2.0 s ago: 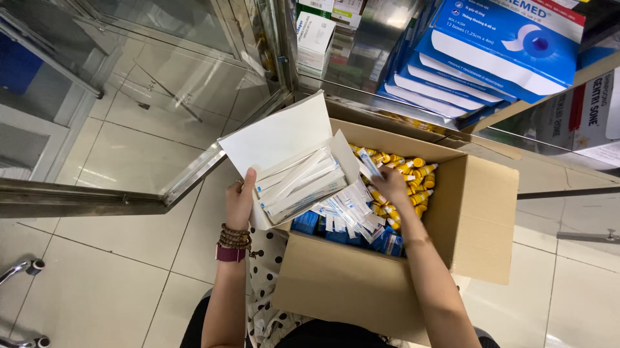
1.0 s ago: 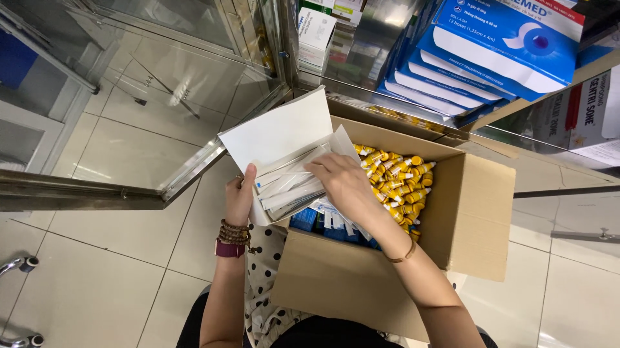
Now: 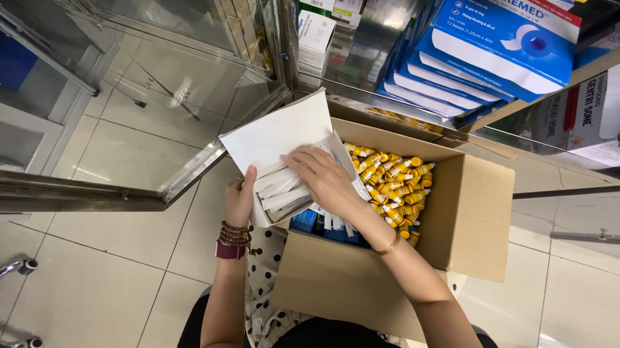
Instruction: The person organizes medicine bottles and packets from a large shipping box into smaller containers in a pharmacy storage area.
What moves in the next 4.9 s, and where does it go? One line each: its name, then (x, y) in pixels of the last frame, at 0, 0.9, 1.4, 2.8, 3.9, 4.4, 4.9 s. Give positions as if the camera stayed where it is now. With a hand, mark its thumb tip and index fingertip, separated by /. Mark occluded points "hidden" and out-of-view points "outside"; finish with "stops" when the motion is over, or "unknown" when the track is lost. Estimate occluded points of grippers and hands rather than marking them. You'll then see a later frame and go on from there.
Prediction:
bunch of slim white packets: hidden hidden (374, 174) (299, 188) hidden hidden hidden
right hand: (303, 176)/(287, 159) (346, 187)/(352, 181) (377, 181)/(376, 180) (317, 183)/(304, 176) (369, 198)/(367, 200) (354, 176)/(356, 171) (357, 178)/(360, 176)

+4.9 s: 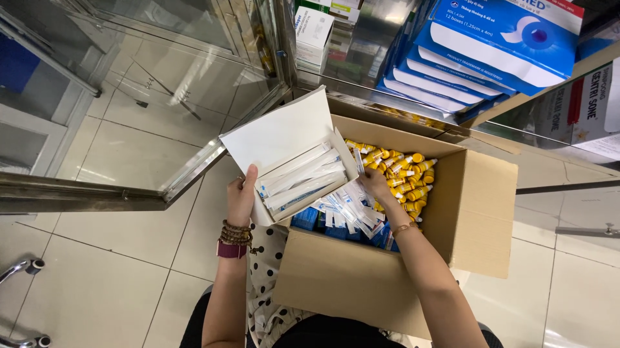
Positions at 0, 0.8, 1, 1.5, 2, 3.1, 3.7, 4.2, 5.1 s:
bunch of slim white packets: (360, 166) (317, 210) (304, 189) (296, 191) hidden hidden hidden hidden hidden
bunch of slim white packets: hidden hidden hidden hidden hidden (365, 169) (400, 169) (382, 174) (299, 185)
right hand: (359, 176)/(362, 174) (322, 212)/(310, 203) (321, 202)/(310, 192) (304, 189)/(287, 170) (366, 180)/(365, 177) (362, 178)/(368, 175) (407, 174)/(399, 173) (397, 189)/(394, 179) (315, 175)/(307, 167)

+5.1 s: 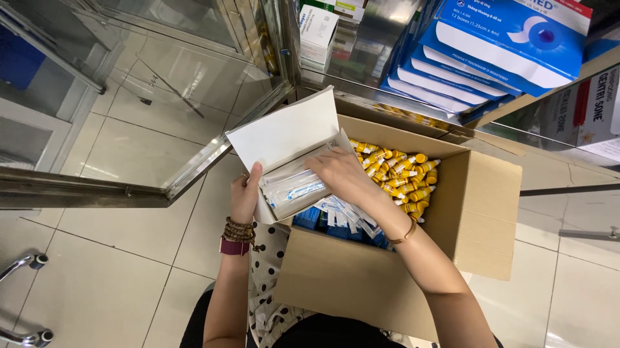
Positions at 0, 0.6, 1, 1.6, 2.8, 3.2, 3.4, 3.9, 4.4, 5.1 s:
slim white and blue packet: hidden hidden hidden hidden hidden hidden hidden (365, 172) (405, 171) (313, 193)
right hand: (319, 173)/(310, 165) (325, 190)/(320, 185) (314, 178)/(308, 161) (365, 179)/(367, 173) (340, 191)/(330, 185) (377, 158)/(372, 156) (358, 180)/(358, 174) (365, 181)/(369, 178) (431, 179)/(422, 168) (384, 166)/(377, 159)

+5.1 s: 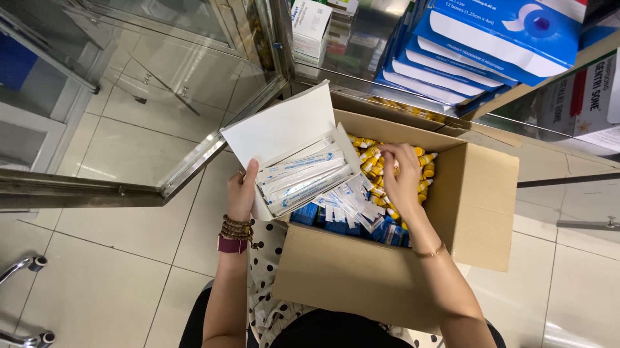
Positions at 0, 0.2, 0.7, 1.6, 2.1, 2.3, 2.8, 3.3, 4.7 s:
slim white and blue packet: hidden hidden (365, 172) (308, 190) hidden hidden hidden hidden hidden
slim white and blue packet: hidden hidden hidden hidden hidden hidden (390, 163) (311, 187) hidden
right hand: (381, 162)/(373, 155) (362, 172)/(361, 166) (364, 175)/(369, 173) (332, 197)/(317, 186) (368, 165)/(368, 163) (354, 176)/(357, 171) (405, 182)/(407, 176) (359, 182)/(341, 175) (353, 174)/(354, 163)

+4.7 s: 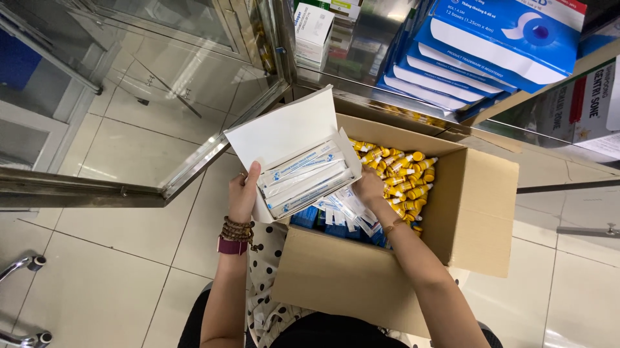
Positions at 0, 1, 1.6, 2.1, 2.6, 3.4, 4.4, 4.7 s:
slim white and blue packet: (353, 203) (374, 200) (302, 184) hidden hidden hidden hidden hidden
slim white and blue packet: hidden hidden hidden hidden (376, 183) (297, 189) hidden hidden
right hand: (354, 178)/(356, 168) (413, 208)/(408, 200) (331, 182)/(325, 173) (354, 181)/(358, 173) (374, 183)/(376, 178) (324, 179)/(314, 173) (346, 191)/(348, 182) (346, 182)/(353, 176)

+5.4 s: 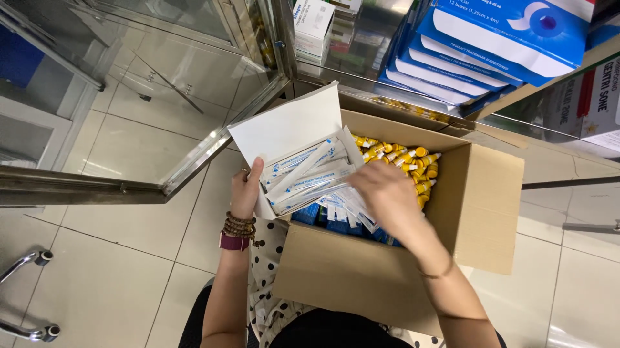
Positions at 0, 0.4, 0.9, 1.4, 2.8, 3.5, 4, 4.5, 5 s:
slim white and blue packet: hidden hidden (363, 190) (396, 167) (308, 179) (302, 179) hidden hidden hidden
slim white and blue packet: hidden hidden hidden hidden hidden hidden hidden (344, 204) (327, 199)
right hand: (363, 187)/(351, 179) (362, 180)/(358, 174) (359, 188)/(365, 177) (415, 187)/(412, 179) (333, 163)/(325, 154) (316, 186)/(309, 169) (354, 220)/(351, 219) (342, 200)/(341, 191) (354, 197)/(350, 191)

